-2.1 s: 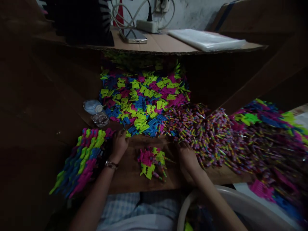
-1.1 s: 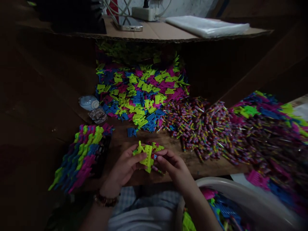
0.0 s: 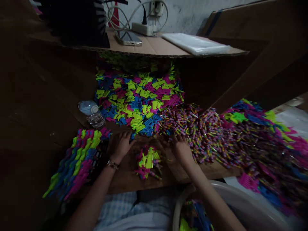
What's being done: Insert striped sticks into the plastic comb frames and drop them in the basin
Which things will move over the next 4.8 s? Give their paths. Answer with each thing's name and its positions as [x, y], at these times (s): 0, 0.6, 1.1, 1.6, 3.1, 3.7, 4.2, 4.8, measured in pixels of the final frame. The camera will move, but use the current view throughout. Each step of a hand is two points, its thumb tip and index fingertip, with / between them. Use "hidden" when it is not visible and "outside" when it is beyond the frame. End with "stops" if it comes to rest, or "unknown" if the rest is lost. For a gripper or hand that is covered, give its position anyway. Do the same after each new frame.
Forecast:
blue plastic comb frame: [131, 135] [128, 147] [136, 155] [139, 158] hidden hidden hidden hidden
pink plastic comb frame: [105, 133] [105, 133] [105, 133] [105, 133] hidden [143, 156] [146, 166] [143, 155]
striped stick: hidden hidden hidden hidden hidden [155, 160] [158, 168] hidden
left hand: [137, 140]/[133, 132] [132, 143]/[132, 141] [142, 154]/[139, 147] [144, 162]/[143, 155] [121, 134]/[122, 131] [144, 151]/[142, 146] [149, 161]/[147, 156] [126, 141]/[122, 134]
right hand: [172, 143]/[169, 140] [165, 141]/[164, 139] [152, 165]/[149, 162] [153, 168]/[151, 164] [168, 151]/[169, 147] [156, 159]/[156, 159] [158, 162]/[160, 169] [157, 153]/[157, 150]

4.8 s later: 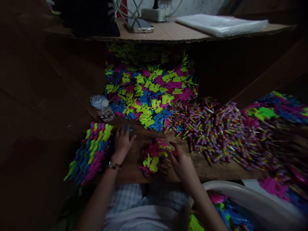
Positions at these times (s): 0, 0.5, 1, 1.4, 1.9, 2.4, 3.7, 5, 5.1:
blue plastic comb frame: [126, 129] [148, 140] [152, 149] [150, 151] [149, 157] [152, 157] [156, 159] hidden hidden
yellow plastic comb frame: hidden hidden hidden hidden hidden hidden [141, 119] [148, 152] [146, 153]
striped stick: hidden [172, 159] [164, 157] [166, 158] [163, 161] [166, 161] hidden hidden hidden
left hand: [136, 135]/[132, 128] [142, 138]/[141, 136] [155, 149]/[150, 141] [155, 152]/[151, 143] [154, 159]/[153, 154] [157, 159]/[155, 153] [142, 120]/[139, 115] [153, 154]/[155, 148] [152, 156]/[154, 151]
right hand: [167, 149]/[168, 145] [164, 159]/[162, 155] [166, 158]/[159, 154] [169, 162]/[165, 157] [167, 166]/[162, 161] [171, 169]/[168, 162] [167, 124]/[165, 121] [164, 156]/[162, 155] [162, 158]/[160, 159]

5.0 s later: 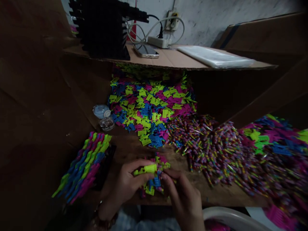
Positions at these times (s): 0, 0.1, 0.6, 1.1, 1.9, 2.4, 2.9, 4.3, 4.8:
yellow plastic comb frame: [147, 169] [145, 171] [144, 172] [147, 180] hidden hidden hidden hidden hidden
bunch of comb frames with sticks: [155, 176] [155, 176] [155, 176] [155, 176] [158, 173] [177, 186] outside hidden hidden
blue plastic comb frame: hidden hidden hidden hidden hidden hidden hidden [153, 166] [154, 174]
striped stick: [161, 174] [159, 174] [157, 176] [160, 183] hidden hidden hidden hidden hidden
striped stick: hidden hidden hidden hidden hidden hidden hidden [167, 170] [164, 176]
left hand: [153, 172]/[155, 166] [152, 175]/[153, 168] [151, 175]/[152, 169] [151, 181]/[153, 174] [159, 188]/[158, 166] [177, 200]/[179, 184] outside [154, 163]/[153, 155] [157, 171]/[156, 155]
right hand: [164, 176]/[162, 173] [162, 178]/[159, 178] [160, 179]/[158, 181] [162, 181]/[161, 186] [166, 162]/[162, 158] [197, 192]/[189, 179] [249, 199]/[247, 195] [166, 170]/[165, 170] [167, 172]/[165, 176]

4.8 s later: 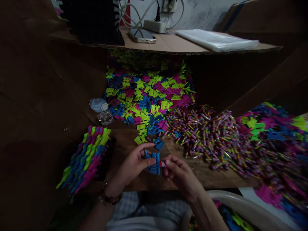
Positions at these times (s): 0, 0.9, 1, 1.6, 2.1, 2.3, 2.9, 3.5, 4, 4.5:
blue plastic comb frame: [154, 162] [149, 158] [149, 158] hidden hidden hidden hidden hidden hidden hidden
yellow plastic comb frame: [140, 140] [139, 140] [139, 144] [152, 153] [150, 158] [151, 157] [151, 160] stops
blue plastic comb frame: [158, 144] [158, 144] [158, 144] [158, 144] [158, 144] [158, 144] [157, 143] [158, 151] [157, 155] [151, 157]
striped stick: hidden hidden hidden [161, 156] [158, 162] [158, 163] [160, 166] hidden hidden hidden
striped stick: hidden hidden hidden [173, 139] [173, 139] [173, 139] [175, 143] [168, 154] [165, 157] [161, 160]
left hand: [156, 160]/[155, 145] [143, 142]/[141, 137] [142, 142]/[141, 139] [153, 151]/[150, 146] [153, 158]/[150, 151] [150, 149]/[149, 140] [158, 143]/[157, 138] [161, 149]/[159, 146] [161, 154]/[160, 152] [158, 157]/[154, 154]
right hand: [166, 160]/[164, 164] [165, 136]/[161, 135] [164, 137]/[161, 136] [161, 155]/[157, 155] [158, 164]/[156, 165] [159, 158]/[157, 159] [170, 146]/[169, 143] [169, 152]/[167, 154] [166, 156]/[164, 159] [164, 159]/[163, 163]

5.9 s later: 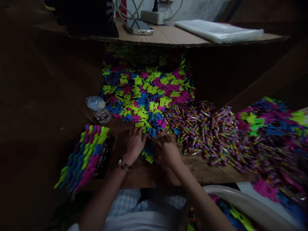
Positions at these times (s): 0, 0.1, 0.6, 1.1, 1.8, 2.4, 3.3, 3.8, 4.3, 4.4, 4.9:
blue plastic comb frame: hidden hidden [140, 130] [144, 146] [143, 149] [148, 151] [146, 155] [150, 155] [150, 155] [150, 155] hidden
yellow plastic comb frame: hidden hidden hidden [139, 129] [139, 129] [139, 129] [139, 129] [135, 134] [132, 139] [131, 141] [151, 155]
striped stick: hidden hidden hidden [154, 144] [154, 152] [157, 154] [154, 157] hidden hidden hidden hidden
striped stick: hidden hidden hidden hidden hidden hidden hidden hidden hidden [157, 135] [161, 156]
left hand: [147, 135]/[145, 129] [149, 130]/[149, 127] [140, 130]/[136, 127] [144, 142]/[144, 136] [148, 150]/[148, 144] [152, 152]/[152, 146] [147, 155]/[149, 150] [146, 134]/[145, 125] [131, 133]/[136, 134] [134, 137]/[136, 137] [152, 152]/[152, 147]
right hand: [156, 142]/[156, 142] [154, 137]/[154, 137] [152, 137]/[150, 136] [155, 144]/[151, 143] [158, 154]/[155, 153] [159, 157]/[157, 154] [157, 159]/[156, 159] [159, 141]/[158, 140] [154, 136]/[155, 135] [156, 138]/[156, 137] [163, 155]/[160, 153]

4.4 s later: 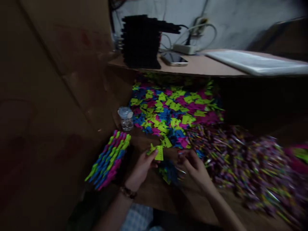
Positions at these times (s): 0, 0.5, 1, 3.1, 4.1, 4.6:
yellow plastic comb frame: [157, 153] [180, 172] [184, 175] hidden hidden hidden
striped stick: [182, 153] [189, 176] [190, 182] hidden hidden hidden
left hand: [159, 150]/[159, 150] [180, 170]/[177, 165] [187, 173]/[180, 172] [227, 213]/[222, 195] unknown
right hand: [181, 156]/[180, 155] [192, 176]/[186, 173] [193, 184]/[190, 183] unknown

